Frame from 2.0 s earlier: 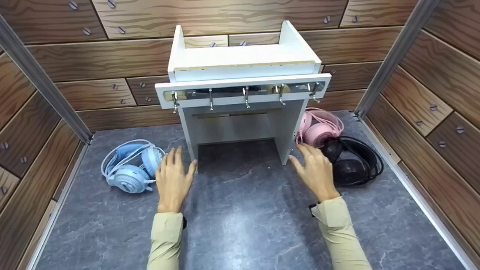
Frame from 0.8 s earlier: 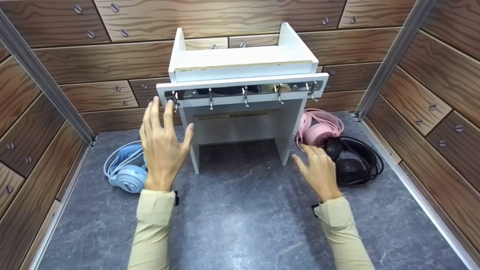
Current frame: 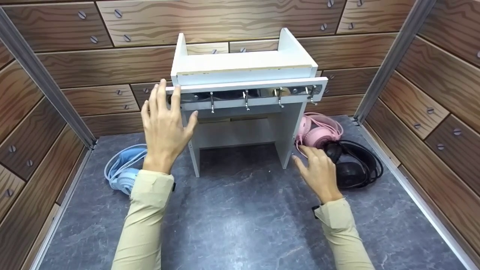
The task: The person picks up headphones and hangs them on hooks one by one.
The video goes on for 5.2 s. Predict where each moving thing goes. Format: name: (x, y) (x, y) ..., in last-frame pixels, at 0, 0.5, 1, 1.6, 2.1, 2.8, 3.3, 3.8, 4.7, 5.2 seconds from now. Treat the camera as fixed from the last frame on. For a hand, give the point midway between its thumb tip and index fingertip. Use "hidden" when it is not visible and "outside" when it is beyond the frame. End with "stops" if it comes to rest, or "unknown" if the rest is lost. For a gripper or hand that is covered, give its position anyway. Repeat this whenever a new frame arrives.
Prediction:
right hand: (302, 154) (301, 155) (301, 154) (306, 153) (311, 156) (316, 157) (316, 158) (321, 157) (325, 158) (328, 158)

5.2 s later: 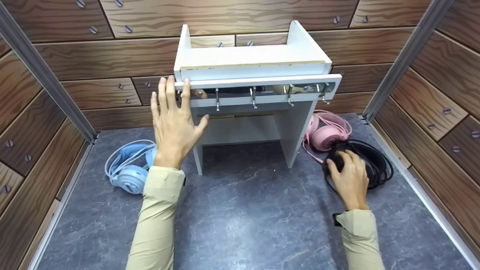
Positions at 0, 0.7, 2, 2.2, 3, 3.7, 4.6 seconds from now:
right hand: (337, 159) (341, 161) (349, 162) (352, 163) (356, 166) (357, 167) (359, 170)

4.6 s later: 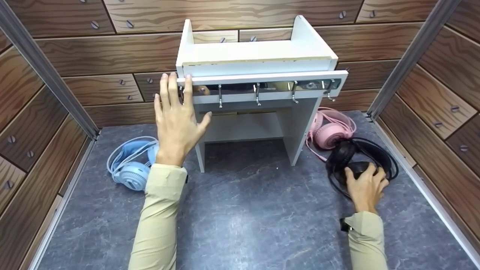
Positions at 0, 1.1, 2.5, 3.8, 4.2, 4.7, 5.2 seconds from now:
right hand: (363, 168) (366, 171) (372, 174) (379, 176) (379, 174) stops

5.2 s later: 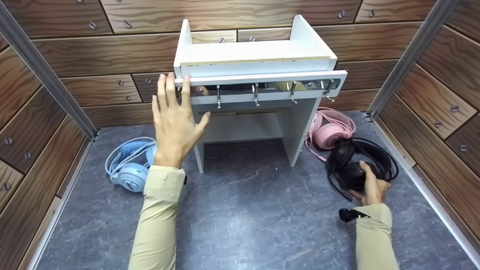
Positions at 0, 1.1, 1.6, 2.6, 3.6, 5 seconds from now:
black headphones: (361, 164) (362, 163) (362, 163) (365, 159) (370, 155) (373, 151)
right hand: (376, 173) (375, 172) (375, 172) (379, 170) (384, 168) (387, 164)

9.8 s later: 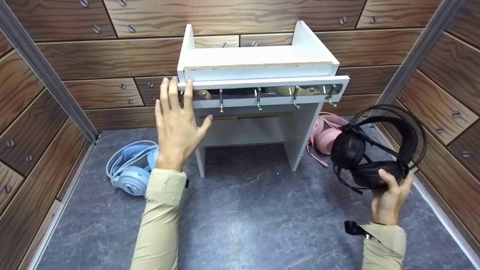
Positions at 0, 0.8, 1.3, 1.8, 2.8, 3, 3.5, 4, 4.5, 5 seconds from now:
right hand: (391, 169) (391, 170) (388, 173) (384, 177) stops

